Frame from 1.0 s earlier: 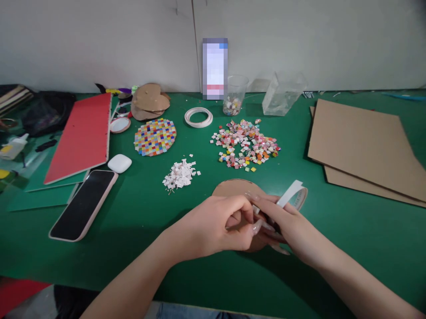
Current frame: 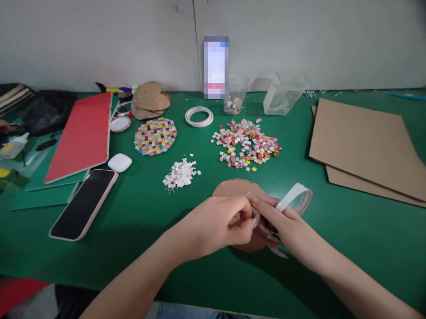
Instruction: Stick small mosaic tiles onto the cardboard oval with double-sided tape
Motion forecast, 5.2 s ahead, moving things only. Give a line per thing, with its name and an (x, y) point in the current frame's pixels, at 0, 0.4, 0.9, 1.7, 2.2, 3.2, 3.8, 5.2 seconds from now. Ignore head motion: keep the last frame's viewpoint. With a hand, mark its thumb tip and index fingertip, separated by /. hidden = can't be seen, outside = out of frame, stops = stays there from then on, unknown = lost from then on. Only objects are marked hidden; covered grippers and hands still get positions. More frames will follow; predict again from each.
left hand: (247, 223)/(242, 226) (245, 225)/(244, 228) (246, 224)/(243, 227) (248, 226)/(238, 228) (251, 234)/(240, 230) (244, 226)/(240, 227) (246, 235)/(241, 232) (245, 234)/(242, 231)

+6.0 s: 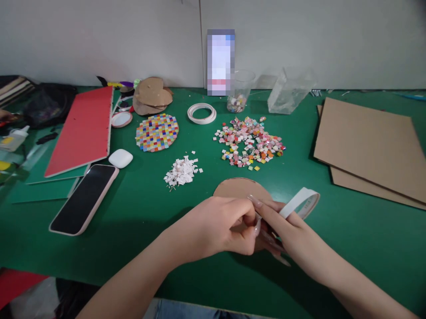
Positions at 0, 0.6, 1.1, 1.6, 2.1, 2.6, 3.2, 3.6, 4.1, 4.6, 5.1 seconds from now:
white double-sided tape roll: (300, 206) (300, 205) (301, 206) (301, 205) (310, 211) (308, 209) (296, 205) (298, 200) (326, 215) (315, 220) (299, 219)
small pale mosaic tile: (258, 216) (258, 216) (258, 216) (258, 215) hidden hidden (262, 212) (265, 209) hidden hidden hidden
left hand: (248, 230)/(241, 229) (247, 234)/(243, 231) (247, 228)/(241, 229) (247, 230)/(245, 229) (245, 215)/(240, 224) (244, 216)/(239, 226) (219, 188)/(222, 192) (197, 167)/(195, 174) (186, 163)/(182, 171) (184, 169)/(178, 172) (218, 193)/(219, 199)
right hand: (249, 196)/(261, 227) (249, 197)/(263, 229) (250, 197)/(260, 228) (248, 196)/(260, 225) (247, 197)/(263, 221) (248, 196)/(263, 221) (254, 197)/(261, 229) (255, 193)/(263, 224) (264, 199)/(270, 213) (262, 200)/(267, 217) (259, 206)/(259, 212)

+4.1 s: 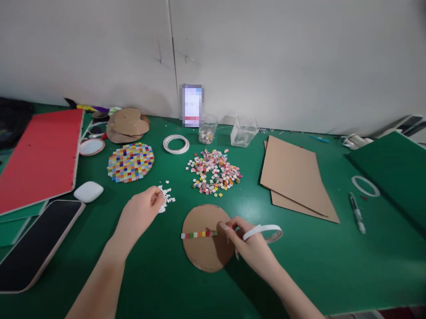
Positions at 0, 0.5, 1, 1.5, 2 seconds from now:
white double-sided tape roll: (263, 234) (258, 238) (251, 237) (246, 236) (244, 236)
left hand: (162, 196)/(158, 203) (159, 202)/(154, 205) (190, 222)/(190, 227) (194, 225)/(194, 226) (194, 224)/(194, 226)

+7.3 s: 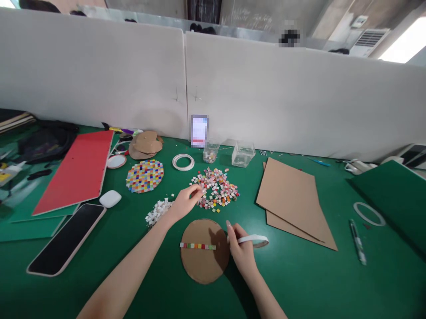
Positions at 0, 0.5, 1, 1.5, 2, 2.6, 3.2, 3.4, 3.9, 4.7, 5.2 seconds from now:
white double-sided tape roll: (253, 241) (234, 210) (230, 199) (230, 200) (234, 210) (222, 212) (226, 218) (225, 219) (226, 220) (228, 221) (229, 223)
small mosaic tile with white backing: (201, 191) hidden hidden hidden (197, 200) hidden hidden hidden hidden (214, 227) (215, 225)
left hand: (203, 191)/(201, 199) (211, 204)/(208, 211) (199, 191)/(196, 202) (197, 193)/(194, 206) (197, 199)/(191, 212) (212, 215)/(208, 225) (212, 219)/(210, 229) (210, 219)/(209, 229) (210, 218)/(210, 230) (211, 220)/(213, 231) (213, 223)/(212, 233)
right hand: (228, 225)/(232, 241) (205, 209)/(205, 215) (211, 196)/(209, 203) (218, 195)/(213, 207) (219, 205)/(218, 214) (215, 211)/(211, 223) (215, 216)/(211, 231) (213, 217)/(211, 231) (214, 219)/(211, 234) (217, 220)/(212, 234) (217, 221)/(214, 237)

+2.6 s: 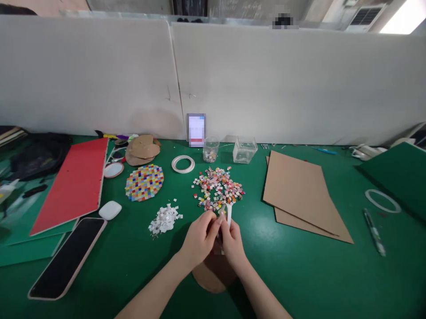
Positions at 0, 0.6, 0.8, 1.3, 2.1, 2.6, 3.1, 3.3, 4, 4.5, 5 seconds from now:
white double-sided tape roll: (229, 215) (234, 221) (233, 222) (235, 224) (236, 225) (237, 227) (238, 227) (238, 227) (239, 227) (237, 227) (231, 217)
small mosaic tile with white backing: hidden hidden hidden hidden (222, 232) (223, 230) (223, 231) (223, 232) (223, 235) (221, 226) (218, 217)
left hand: (219, 219)/(215, 230) (219, 224)/(218, 235) (216, 224)/(217, 235) (216, 223)/(217, 235) (218, 225)/(221, 237) (220, 229)/(221, 239) (222, 228)/(221, 241) (222, 229)/(221, 241) (220, 227)/(221, 240) (221, 227)/(221, 240) (217, 219)/(216, 230)
right hand: (221, 215)/(219, 228) (222, 220)/(219, 236) (220, 222)/(219, 237) (221, 224)/(219, 239) (224, 224)/(221, 240) (225, 226)/(223, 243) (226, 226)/(224, 243) (225, 227)/(223, 244) (227, 227)/(222, 244) (224, 227)/(222, 242) (220, 217)/(222, 233)

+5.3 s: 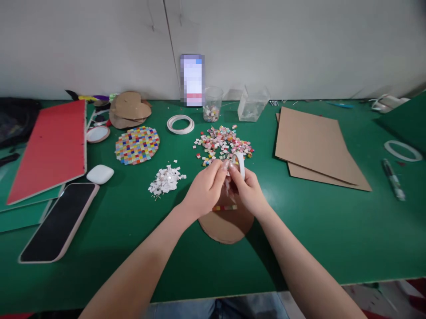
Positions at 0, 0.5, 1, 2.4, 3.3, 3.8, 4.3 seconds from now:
white double-sided tape roll: (238, 167) (240, 170) (258, 170) (247, 168) (261, 178) stops
small mosaic tile with white backing: (228, 173) (228, 170) (212, 158) (229, 170) hidden hidden (232, 174)
left hand: (224, 166)/(224, 179) (232, 173)/(222, 186) (223, 162)/(213, 174) (235, 177)/(224, 189) (229, 182)/(230, 194) (232, 181)/(232, 192) (229, 180)/(229, 191)
right hand: (230, 165)/(231, 183) (230, 168)/(230, 184) (263, 152)/(248, 171) (230, 166)/(233, 185) (238, 173)/(234, 193) (240, 171)/(235, 190) (234, 176)/(234, 194)

